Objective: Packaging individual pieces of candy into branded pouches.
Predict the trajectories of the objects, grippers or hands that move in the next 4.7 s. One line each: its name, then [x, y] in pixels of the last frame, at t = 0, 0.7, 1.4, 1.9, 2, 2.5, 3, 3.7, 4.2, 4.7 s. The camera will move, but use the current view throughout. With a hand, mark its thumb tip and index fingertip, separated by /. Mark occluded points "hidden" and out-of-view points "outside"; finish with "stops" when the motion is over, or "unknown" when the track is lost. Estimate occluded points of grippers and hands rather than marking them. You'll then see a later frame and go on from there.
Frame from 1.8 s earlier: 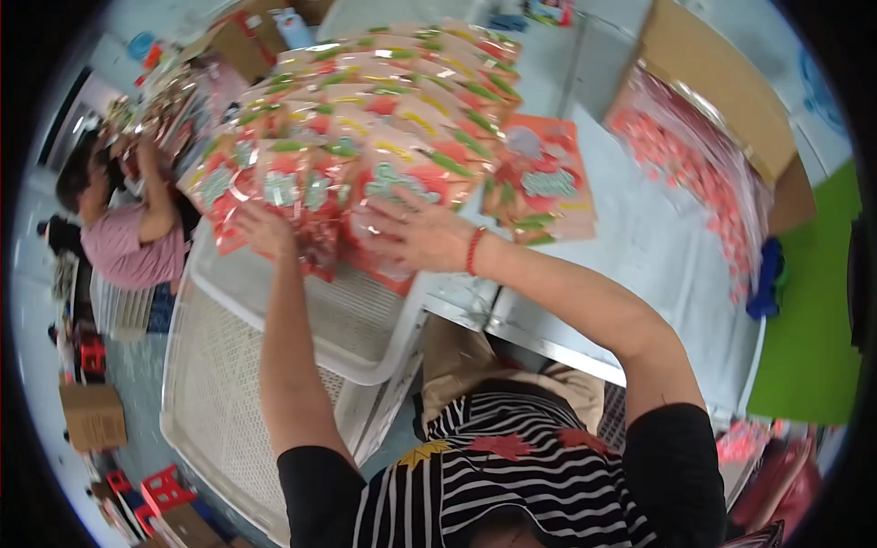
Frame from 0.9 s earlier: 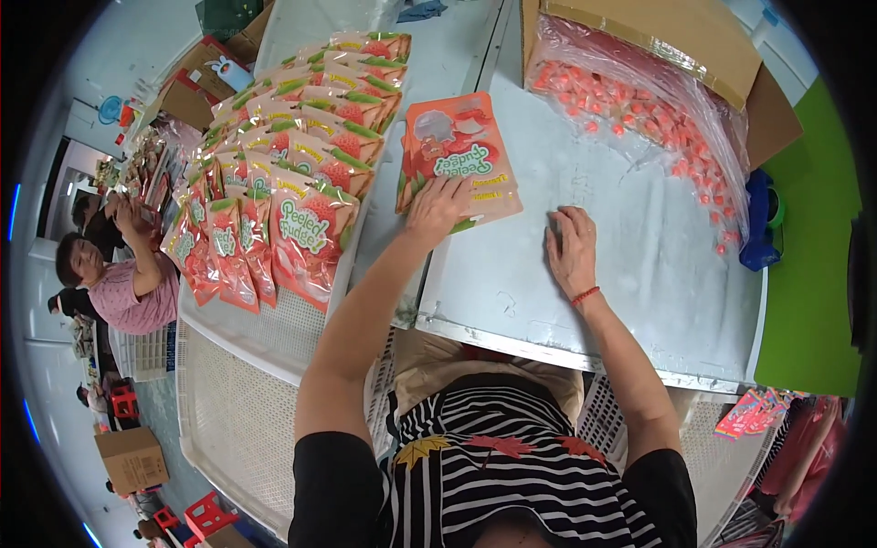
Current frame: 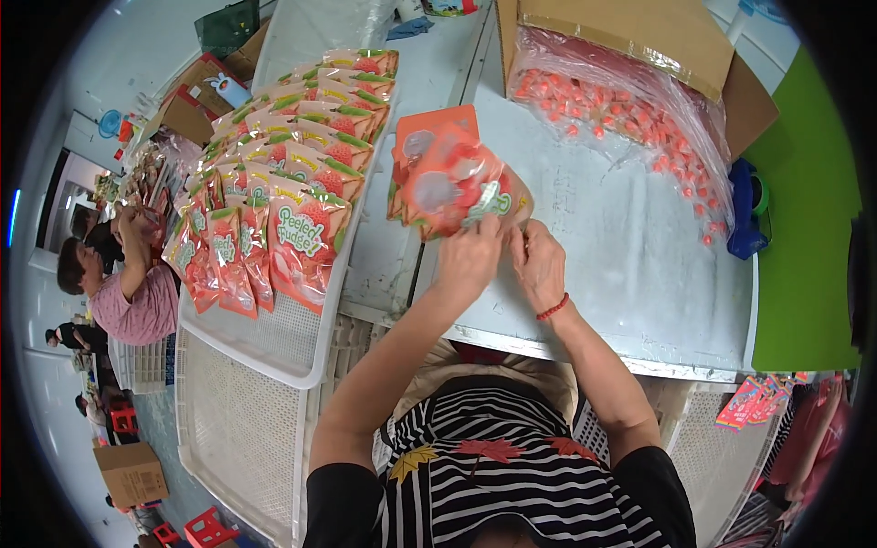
orange lychee candy pouch: [466, 189] [486, 190] [523, 173] [515, 211] [558, 240] [535, 268] [541, 261] [516, 229] [503, 247] [494, 255]
left hand: [495, 234]/[490, 224] [516, 235]/[514, 223] [525, 216]/[524, 206] [557, 259]/[559, 236] [586, 280]/[588, 257] [556, 324]/[595, 251] [560, 331]/[575, 227] [524, 264]/[517, 201] [507, 279]/[492, 213] [497, 279]/[480, 216]
right hand: [518, 229]/[520, 237] [527, 225]/[527, 238] [545, 229]/[560, 215] [576, 228]/[560, 221] [580, 231]/[562, 219] [549, 267]/[535, 251] [572, 254]/[537, 239] [624, 167]/[623, 162] [667, 144]/[678, 144] [650, 178]/[660, 163]

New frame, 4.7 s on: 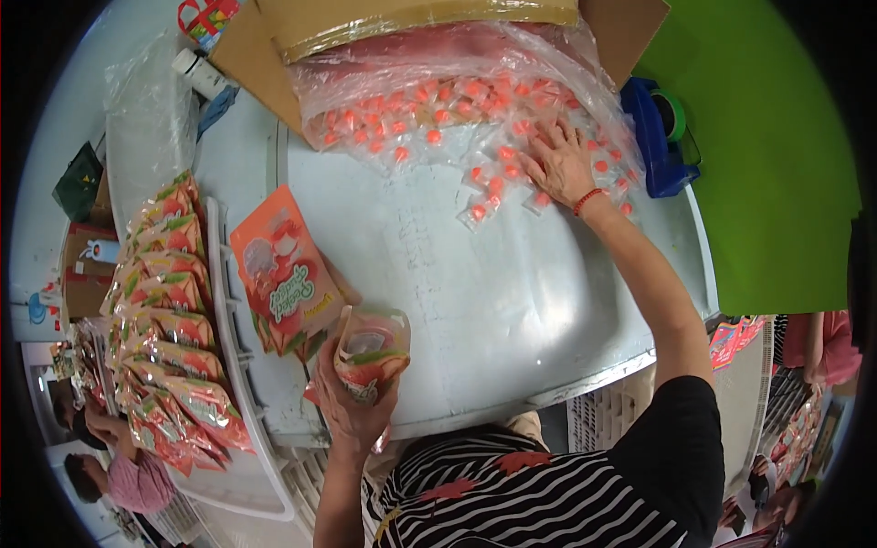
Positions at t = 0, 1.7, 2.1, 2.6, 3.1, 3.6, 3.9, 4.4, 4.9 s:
orange lychee candy pouch: [366, 362] [312, 406] [308, 405] [303, 404] [307, 400] stops
bunch of wrapped red candies: [493, 186] [434, 269] [424, 291] [378, 351] stops
bunch of wrapped red candies: hidden hidden hidden hidden [503, 201] [501, 207] [500, 211] [487, 229] [482, 228]
left hand: [385, 375]/[328, 338] [342, 418]/[273, 400] [338, 416]/[269, 400] [332, 415]/[268, 399] unknown
right hand: [526, 154]/[534, 129] [518, 291]/[522, 258] [413, 313]/[398, 268] [457, 217]/[473, 178] [498, 211]/[498, 181] [573, 206]/[569, 184] [522, 199]/[517, 178] [595, 165]/[562, 154] [489, 241]/[493, 197]

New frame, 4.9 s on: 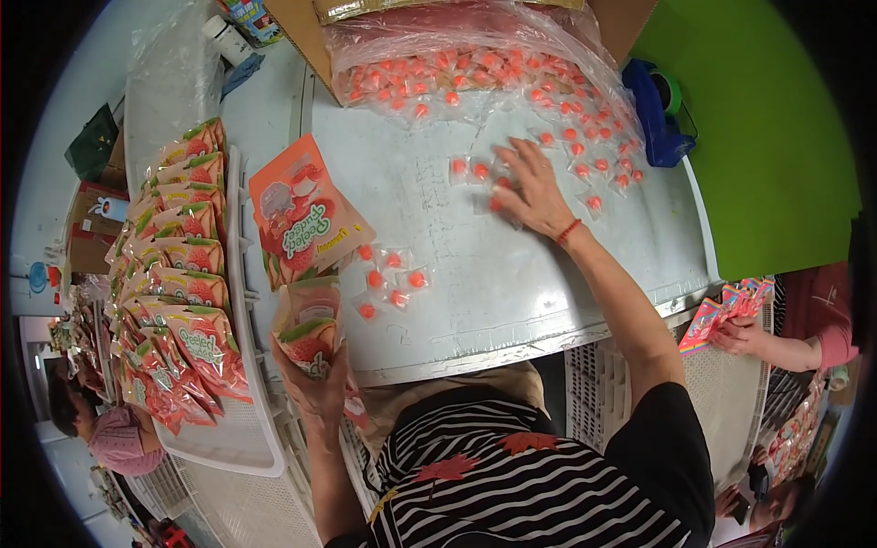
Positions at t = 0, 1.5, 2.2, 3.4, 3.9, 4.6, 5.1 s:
orange lychee candy pouch: [310, 333] [321, 329] [319, 326] [319, 330] [339, 316] [388, 267] [380, 271]
bunch of wrapped red candies: [491, 181] [429, 241] [429, 241] [429, 241] [429, 241] hidden hidden
bunch of wrapped red candies: hidden [542, 166] [546, 167] [518, 170] [500, 174] [451, 176] hidden
left hand: [342, 350]/[273, 327] [349, 345]/[288, 321] [350, 344]/[283, 319] [345, 344]/[283, 323] [365, 337]/[296, 306] [422, 277]/[373, 228] [420, 278]/[373, 229]
right hand: [498, 190]/[502, 152] [614, 181]/[612, 176] [591, 152]/[584, 145] [592, 124]/[566, 115] [480, 184]/[480, 160] [460, 127]/[450, 152] [417, 209]/[409, 230]

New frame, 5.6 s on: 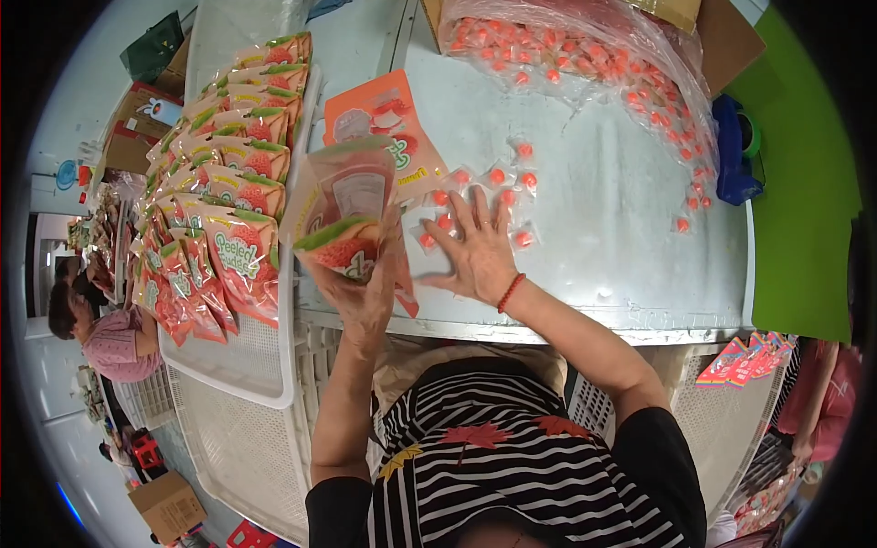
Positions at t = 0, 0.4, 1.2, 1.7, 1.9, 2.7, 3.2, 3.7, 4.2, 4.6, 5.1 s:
orange lychee candy pouch: [351, 226] [392, 242] [350, 192] [288, 250] [307, 242] [422, 201] [432, 202] [438, 198] [402, 207] [451, 200] [436, 191]
left hand: [391, 244]/[331, 219] [416, 260]/[367, 213] [388, 216]/[333, 183] [312, 262]/[267, 247] [335, 259]/[290, 250] [450, 223]/[393, 172] [467, 224]/[414, 168] [463, 225]/[402, 172] [433, 230]/[365, 189] [480, 222]/[408, 170] [490, 215]/[406, 160]
right hand: [429, 265]/[435, 224] [463, 191]/[477, 197] [507, 148]/[492, 140] [444, 246]/[432, 230] [448, 227]/[445, 197] [505, 126]/[506, 126] [477, 125]/[458, 123] [532, 92]/[481, 102] [509, 220]/[513, 192] [562, 78]/[549, 115] [469, 164]/[468, 163]

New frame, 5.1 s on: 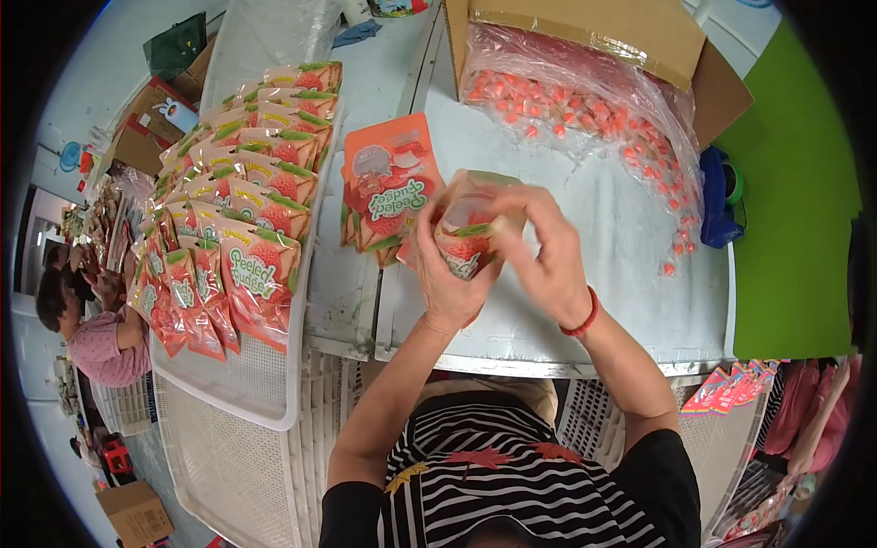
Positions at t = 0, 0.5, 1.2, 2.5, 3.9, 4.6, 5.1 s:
orange lychee candy pouch: [466, 230] [482, 322] [456, 300] [426, 363] [237, 319] stops
left hand: [506, 256]/[437, 199] [463, 263]/[475, 246] [417, 277]/[422, 260] [397, 324]/[404, 317] [224, 312]/[208, 304] [401, 238]/[400, 223] [427, 237]/[409, 236]
right hand: [504, 210]/[501, 208] [515, 317]/[528, 289] [514, 290]/[528, 279] [442, 350]/[472, 332] [255, 282]/[245, 270] [469, 317]/[465, 308] [449, 234]/[450, 239]

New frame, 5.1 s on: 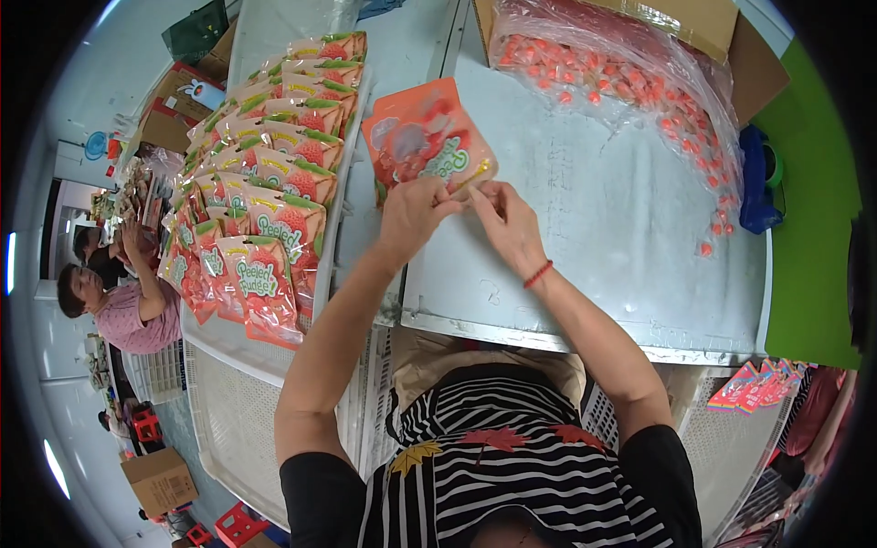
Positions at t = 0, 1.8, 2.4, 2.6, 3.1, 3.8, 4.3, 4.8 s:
orange lychee candy pouch: [436, 144] [531, 208] [506, 256] [509, 256] [527, 223] [442, 277] [410, 269] [420, 259]
bunch of wrapped red candies: hidden hidden hidden hidden [728, 202] [634, 239] stops
left hand: [456, 204]/[437, 202] [557, 260]/[557, 237] [538, 300]/[560, 233] [542, 294]/[558, 239] [527, 257]/[522, 192] [460, 293]/[421, 243] [433, 285]/[390, 240] [439, 277]/[400, 237]
right hand: [478, 200]/[480, 206] [552, 218]/[532, 205] [520, 268]/[506, 256] [523, 251]/[511, 244] [695, 193]/[704, 178] [735, 238]/[718, 219] [684, 191]/[687, 178] [656, 213]/[674, 193]

